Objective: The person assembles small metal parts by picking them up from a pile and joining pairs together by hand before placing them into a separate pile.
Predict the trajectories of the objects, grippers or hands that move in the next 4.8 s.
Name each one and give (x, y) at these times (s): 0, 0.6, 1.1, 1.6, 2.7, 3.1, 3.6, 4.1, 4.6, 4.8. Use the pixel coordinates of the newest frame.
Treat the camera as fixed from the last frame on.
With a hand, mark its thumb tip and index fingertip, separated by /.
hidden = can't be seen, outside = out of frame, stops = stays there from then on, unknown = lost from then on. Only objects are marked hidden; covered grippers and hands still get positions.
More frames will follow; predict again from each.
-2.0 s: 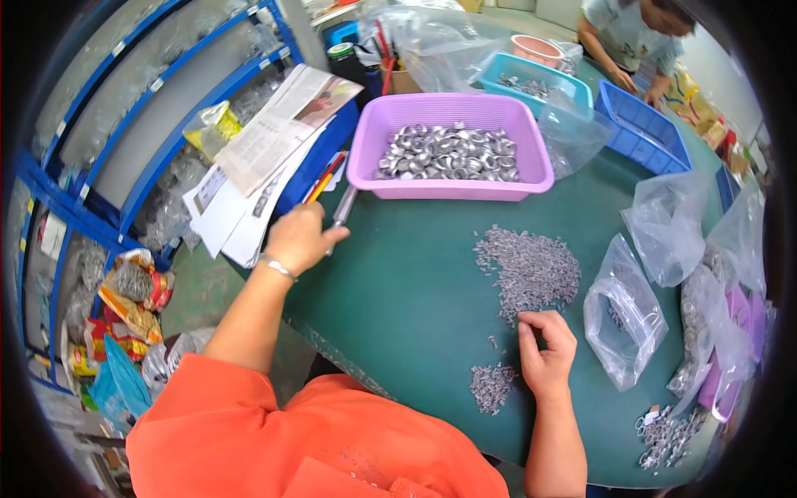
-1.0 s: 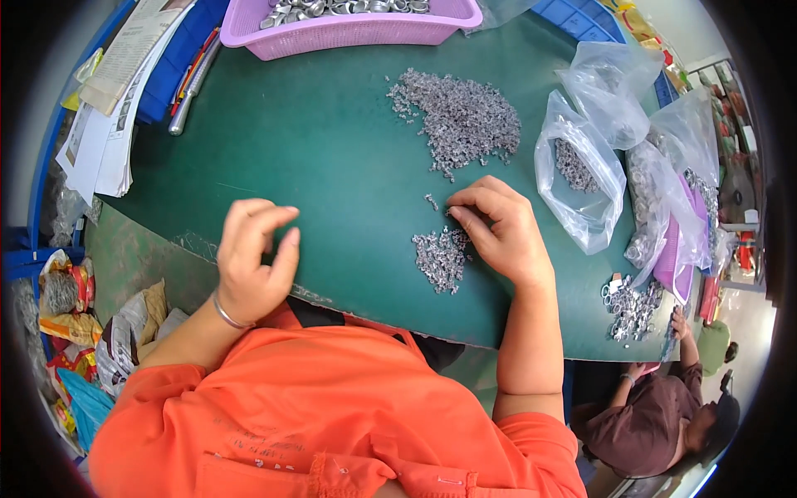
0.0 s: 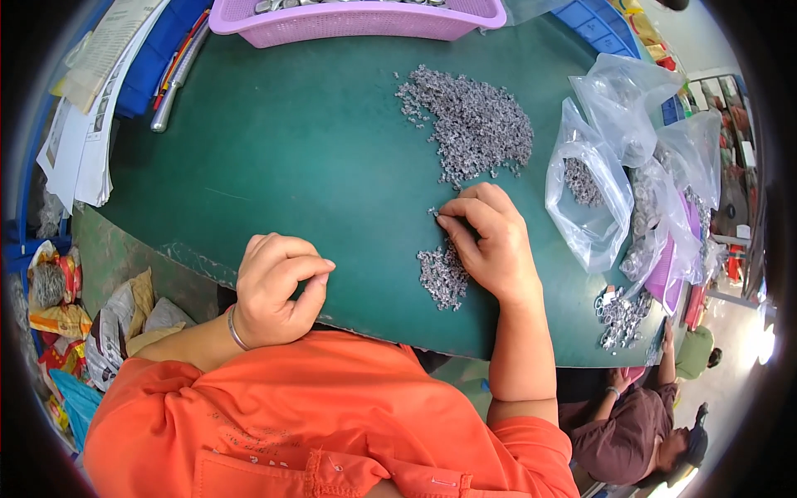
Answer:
right hand: (444, 222)/(450, 212) (455, 242)/(446, 227) (467, 218)/(439, 195) (454, 218)/(457, 212) (478, 225)/(482, 212) (469, 246)/(469, 237) (451, 236)/(455, 228) (452, 232)/(447, 217) (450, 235)/(449, 222) (447, 226)/(444, 215)

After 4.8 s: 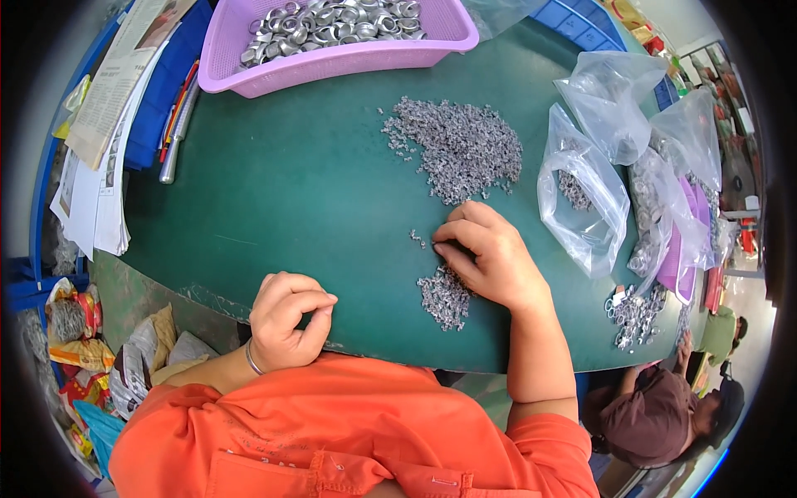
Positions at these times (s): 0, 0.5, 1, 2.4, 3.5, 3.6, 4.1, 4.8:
right hand: (445, 249)/(441, 239) (439, 260)/(439, 251) (449, 232)/(445, 221) (453, 240)/(429, 211) (434, 232)/(435, 219) (435, 232)/(436, 218) (447, 238)/(436, 225) (480, 236)/(478, 228)

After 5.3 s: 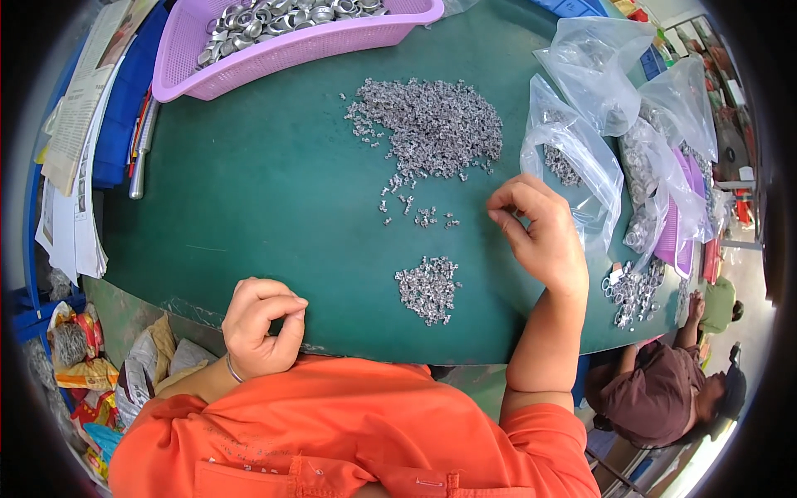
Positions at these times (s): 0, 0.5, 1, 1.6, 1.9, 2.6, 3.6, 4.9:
right hand: (494, 216)/(495, 208) (463, 229)/(463, 219) (459, 233)/(455, 224) (455, 239)/(447, 228) (449, 236)/(449, 224) (442, 224)/(433, 207) (443, 242)/(439, 223) (443, 258)/(438, 241)

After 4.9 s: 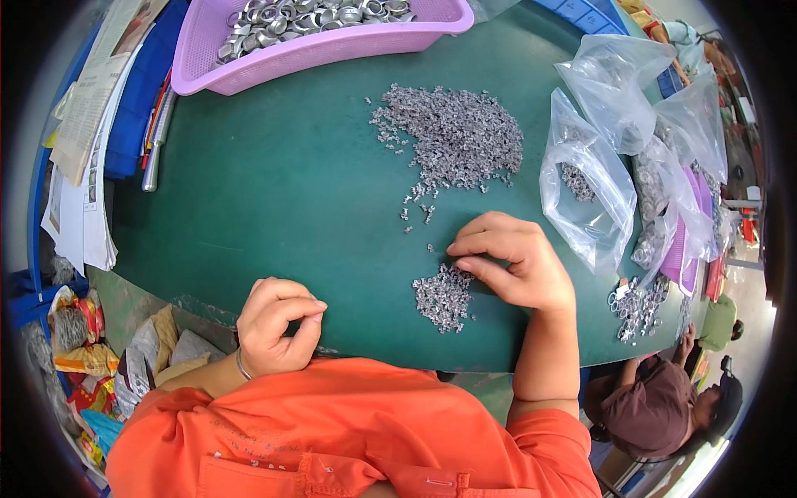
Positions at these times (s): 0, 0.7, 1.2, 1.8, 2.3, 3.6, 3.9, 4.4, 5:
right hand: (459, 267)/(456, 251) (474, 231)/(449, 212) (461, 256)/(464, 228) (463, 247)/(461, 239) (465, 251)/(465, 243) (454, 245)/(445, 229) (450, 232)/(445, 218) (452, 271)/(445, 261) (425, 245)/(420, 239)

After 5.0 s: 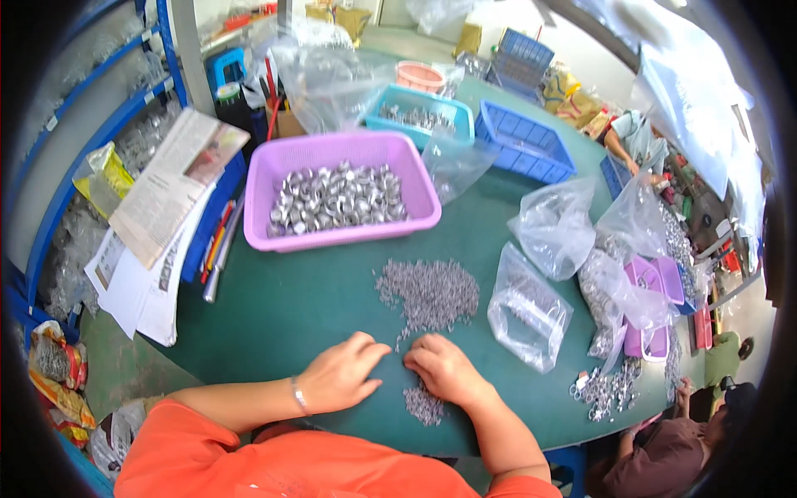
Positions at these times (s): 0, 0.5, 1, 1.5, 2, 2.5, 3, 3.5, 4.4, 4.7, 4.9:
left hand: (379, 381)/(387, 352) (379, 291)/(385, 273) (385, 317)/(393, 309) (386, 342)/(386, 336) (383, 359)/(384, 355) (388, 353)/(384, 350) (392, 350)/(390, 342) (377, 325)/(386, 313) (386, 334)/(392, 329) (390, 344)/(391, 337) (392, 343)/(392, 339)
right hand: (411, 366)/(408, 362) (426, 341)/(410, 327) (428, 351)/(413, 339) (419, 354)/(419, 347) (411, 356)/(410, 349) (422, 346)/(421, 338) (433, 355)/(426, 346) (418, 352)/(397, 330) (422, 344)/(420, 337) (435, 344)/(434, 339) (446, 344)/(445, 339)

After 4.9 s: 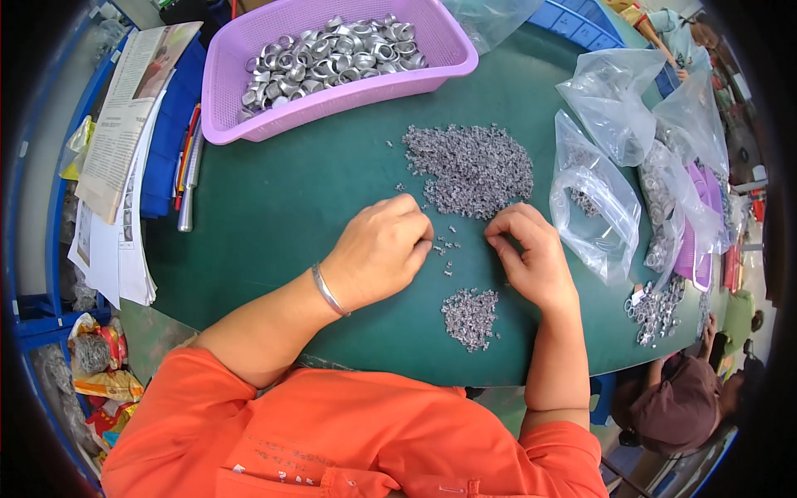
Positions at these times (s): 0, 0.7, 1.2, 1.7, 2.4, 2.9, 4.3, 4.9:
left hand: (422, 241)/(421, 237) (424, 241)/(429, 233) (426, 244)/(428, 241) (423, 239)/(424, 235) (404, 232)/(407, 225) (424, 263)/(423, 255) (423, 246)/(438, 231) (438, 260)/(446, 246)
right hand: (492, 239)/(492, 233) (472, 259)/(472, 253) (491, 259)/(489, 250) (466, 262)/(463, 253) (450, 250)/(449, 241) (457, 239)/(456, 227) (490, 248)/(493, 236) (474, 276)/(475, 266)

